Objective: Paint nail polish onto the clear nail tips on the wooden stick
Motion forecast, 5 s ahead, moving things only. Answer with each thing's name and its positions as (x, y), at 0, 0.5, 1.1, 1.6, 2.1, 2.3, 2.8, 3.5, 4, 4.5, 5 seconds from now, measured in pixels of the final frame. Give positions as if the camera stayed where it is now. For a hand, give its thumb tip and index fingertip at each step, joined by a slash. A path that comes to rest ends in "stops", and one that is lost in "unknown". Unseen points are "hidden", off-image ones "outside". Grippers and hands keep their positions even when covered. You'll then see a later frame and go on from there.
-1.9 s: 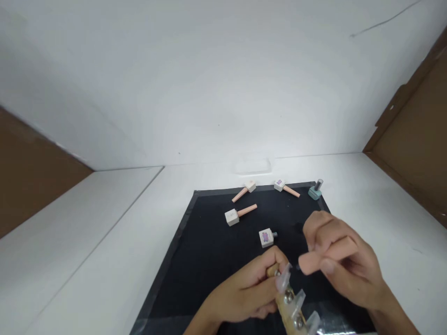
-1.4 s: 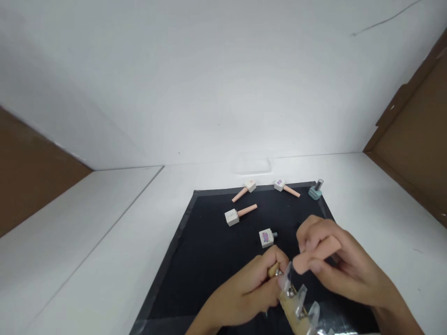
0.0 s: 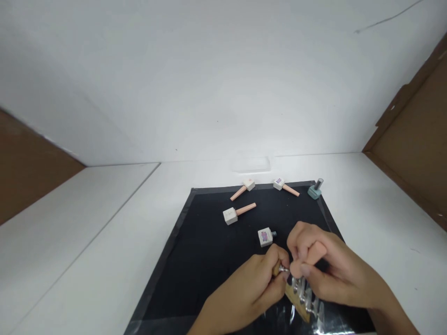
wooden stick with clear nail tips: (296, 298) (295, 299) (294, 300) (295, 301) (290, 315) (285, 320) (278, 318) (277, 322) (278, 317) (277, 309) (274, 303)
peach nail polish brush cap: (308, 260) (315, 260) (318, 250) (310, 242) (316, 244) (310, 249) (318, 256) (318, 245) (318, 252) (323, 257) (311, 266)
left hand: (287, 273)/(285, 278) (284, 275)/(282, 280) (282, 278)/(280, 282) (281, 279)/(279, 284) (271, 277)/(266, 282) (272, 272)/(266, 285) (268, 270)/(264, 284) (270, 281)/(268, 292) (274, 275)/(269, 287) (275, 267)/(273, 279) (270, 264)/(274, 276)
right hand: (300, 256)/(312, 269) (300, 256)/(315, 267) (302, 247)/(316, 260) (301, 239)/(311, 255) (317, 244)/(315, 244) (311, 248)/(309, 247) (317, 256)/(312, 257) (315, 247)/(313, 252) (315, 256)/(314, 260) (317, 267)/(316, 276) (294, 272)/(305, 285)

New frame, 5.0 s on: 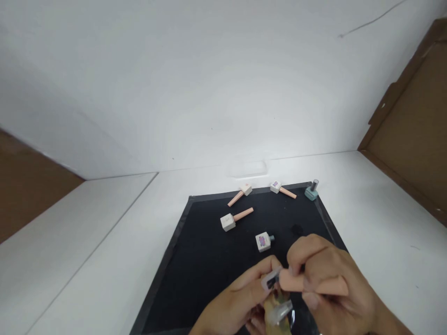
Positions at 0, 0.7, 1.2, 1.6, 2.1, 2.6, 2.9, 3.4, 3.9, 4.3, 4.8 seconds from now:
wooden stick with clear nail tips: (277, 321) (271, 319) (267, 320) (265, 317) (257, 324) (262, 328) (287, 331) (293, 329) (298, 330) (300, 327) (290, 305)
peach nail polish brush cap: (312, 283) (318, 280) (315, 287) (304, 289) (321, 280) (317, 275) (318, 293) (320, 263) (318, 280) (313, 287) (320, 243)
left hand: (271, 279)/(275, 289) (268, 272)/(271, 287) (268, 278)/(270, 285) (269, 280)/(272, 289) (253, 284)/(261, 297) (261, 287)/(264, 299) (279, 292)/(280, 300) (277, 291)/(282, 299) (285, 293)/(287, 298) (287, 289)/(288, 296) (271, 291)/(271, 301)
right hand: (295, 290)/(306, 306) (298, 287)/(312, 303) (313, 303)/(308, 304) (307, 305)/(300, 315) (315, 292)/(311, 295) (319, 281)/(316, 290) (314, 293)/(321, 307) (307, 273)/(320, 288) (306, 281)/(321, 295) (296, 284)/(321, 303) (319, 247)/(317, 240)

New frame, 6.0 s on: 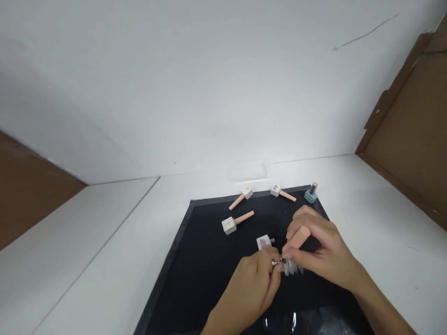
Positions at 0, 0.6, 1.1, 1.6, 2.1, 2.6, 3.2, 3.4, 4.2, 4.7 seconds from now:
wooden stick with clear nail tips: (290, 266) (285, 263) (289, 268) (290, 273) (294, 285) (296, 283) (297, 288) (296, 283) (297, 289) (298, 296)
peach nail polish brush cap: (296, 242) (297, 254) (297, 246) (303, 244) (300, 256) (298, 248) (300, 258) (301, 251) (302, 255) (302, 259)
left hand: (273, 259)/(281, 267) (273, 259)/(281, 265) (273, 258)/(280, 266) (271, 259)/(277, 269) (272, 260)/(273, 271) (276, 261)/(275, 270) (276, 266)/(279, 274) (277, 266)/(278, 274) (277, 273)/(278, 280) (277, 278)/(276, 285)
right hand: (280, 252)/(295, 260) (281, 252)/(294, 260) (281, 254)/(294, 260) (282, 259)/(294, 263) (286, 267)/(293, 265) (289, 265)/(293, 260) (284, 260)/(296, 264) (284, 258)/(296, 263) (292, 263)/(296, 263) (292, 268)/(297, 264)

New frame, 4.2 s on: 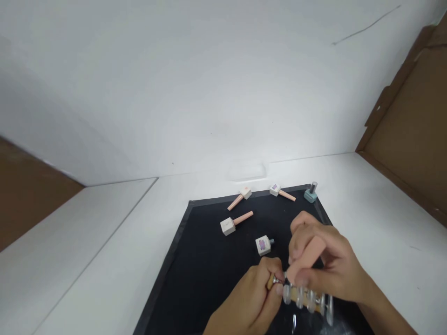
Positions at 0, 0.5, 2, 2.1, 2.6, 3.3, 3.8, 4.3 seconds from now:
wooden stick with clear nail tips: (300, 297) (302, 306) (301, 296) (302, 293) (299, 302) (297, 303) (297, 298) (304, 296)
peach nail polish brush cap: (306, 260) (307, 264) (304, 260) (312, 251) (313, 257) (309, 244) (306, 253) (305, 251)
right hand: (295, 271)/(300, 269) (296, 276)/(300, 270) (283, 268)/(300, 271) (284, 273)/(299, 269) (295, 283)/(300, 268) (293, 274)/(298, 264) (292, 281)/(297, 267) (281, 262)/(299, 266)

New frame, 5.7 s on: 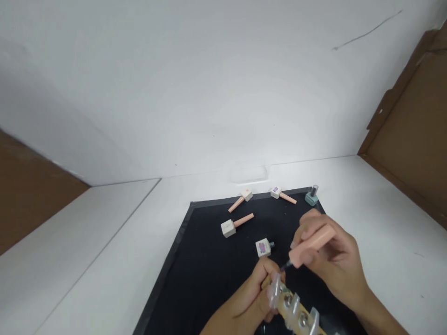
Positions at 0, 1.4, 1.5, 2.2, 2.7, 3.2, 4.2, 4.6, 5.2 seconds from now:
wooden stick with clear nail tips: (294, 313) (290, 310) (291, 311) (299, 304) (281, 268) (279, 269) (270, 276) (266, 273) (264, 269)
peach nail polish brush cap: (312, 246) (304, 259) (311, 261) (327, 223) (323, 211) (316, 230) (306, 233) (305, 232) (319, 254)
left hand: (273, 289)/(272, 293) (276, 280)/(274, 290) (278, 281)/(276, 291) (279, 280)/(274, 290) (242, 253)/(247, 259) (230, 256)/(239, 263) (260, 285)/(254, 285) (254, 284)/(252, 288) (259, 273)/(264, 281)
right hand: (291, 257)/(299, 262) (294, 279)/(295, 270) (295, 283)/(294, 274) (308, 221)/(318, 243) (311, 225)/(304, 211) (317, 291)/(303, 244) (306, 279)/(293, 251) (306, 268)/(292, 244) (329, 271)/(298, 276)

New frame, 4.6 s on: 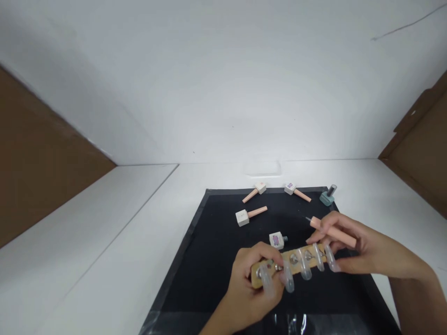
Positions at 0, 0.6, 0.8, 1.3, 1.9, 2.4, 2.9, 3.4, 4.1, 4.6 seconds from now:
wooden stick with clear nail tips: (293, 262) (292, 259) (296, 258) (300, 258) (300, 255) (301, 254) (300, 258) (303, 262) (302, 276) (303, 272)
peach nail polish brush cap: (332, 232) (362, 252) (344, 258) (346, 255) (339, 257) (338, 250) (337, 250) (335, 251) (344, 258) (346, 262)
left hand: (282, 270)/(279, 273) (287, 262)/(292, 269) (291, 262)/(297, 269) (297, 264)/(301, 270) (296, 262)/(303, 265) (298, 262)/(305, 264) (296, 266)/(303, 269) (298, 270)/(301, 275) (297, 279)/(292, 279) (301, 276)/(293, 275)
right hand: (331, 264)/(319, 240) (372, 268)/(340, 268) (346, 263)/(332, 278) (338, 261)/(334, 275) (323, 256)/(329, 267) (323, 252)/(327, 263) (321, 247)/(327, 263) (326, 249)/(328, 265) (340, 255)/(333, 271) (343, 265)/(334, 277)

